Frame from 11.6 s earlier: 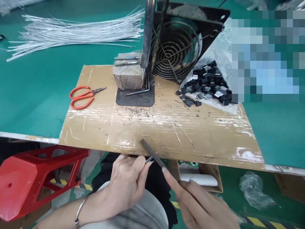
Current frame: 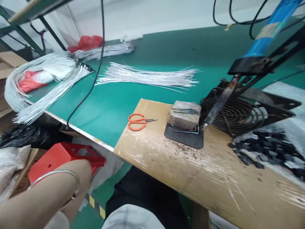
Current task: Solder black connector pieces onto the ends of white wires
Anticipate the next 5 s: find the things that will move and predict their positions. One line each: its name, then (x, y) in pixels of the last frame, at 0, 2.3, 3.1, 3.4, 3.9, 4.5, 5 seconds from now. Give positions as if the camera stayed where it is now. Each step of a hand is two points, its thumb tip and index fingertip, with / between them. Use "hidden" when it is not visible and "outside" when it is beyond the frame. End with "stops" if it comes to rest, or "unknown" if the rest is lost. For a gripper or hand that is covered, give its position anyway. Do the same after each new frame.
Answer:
thin solder wire: hidden (204, 170) (199, 153) (201, 155) (265, 170) (239, 156) (220, 164)

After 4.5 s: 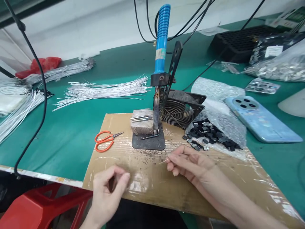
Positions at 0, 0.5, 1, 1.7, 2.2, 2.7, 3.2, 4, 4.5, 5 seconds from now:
thin solder wire: (186, 155) (175, 169) (174, 158) (180, 139) (178, 133) (175, 129) (172, 129) (171, 130) (173, 130) (174, 130)
left hand: (127, 172)/(126, 183) (148, 172)/(151, 185) (151, 166)/(154, 179) (124, 171)/(125, 183) (128, 169)/(128, 180) (128, 170)/(128, 181) (129, 170)/(128, 182) (129, 170)/(128, 183) (130, 169)/(129, 182) (130, 170)/(130, 181)
right hand: (169, 155)/(173, 163) (159, 167)/(160, 180) (159, 158)/(159, 167) (165, 135)/(166, 145) (161, 131)/(162, 138) (162, 126)/(162, 135) (157, 127)/(161, 132) stops

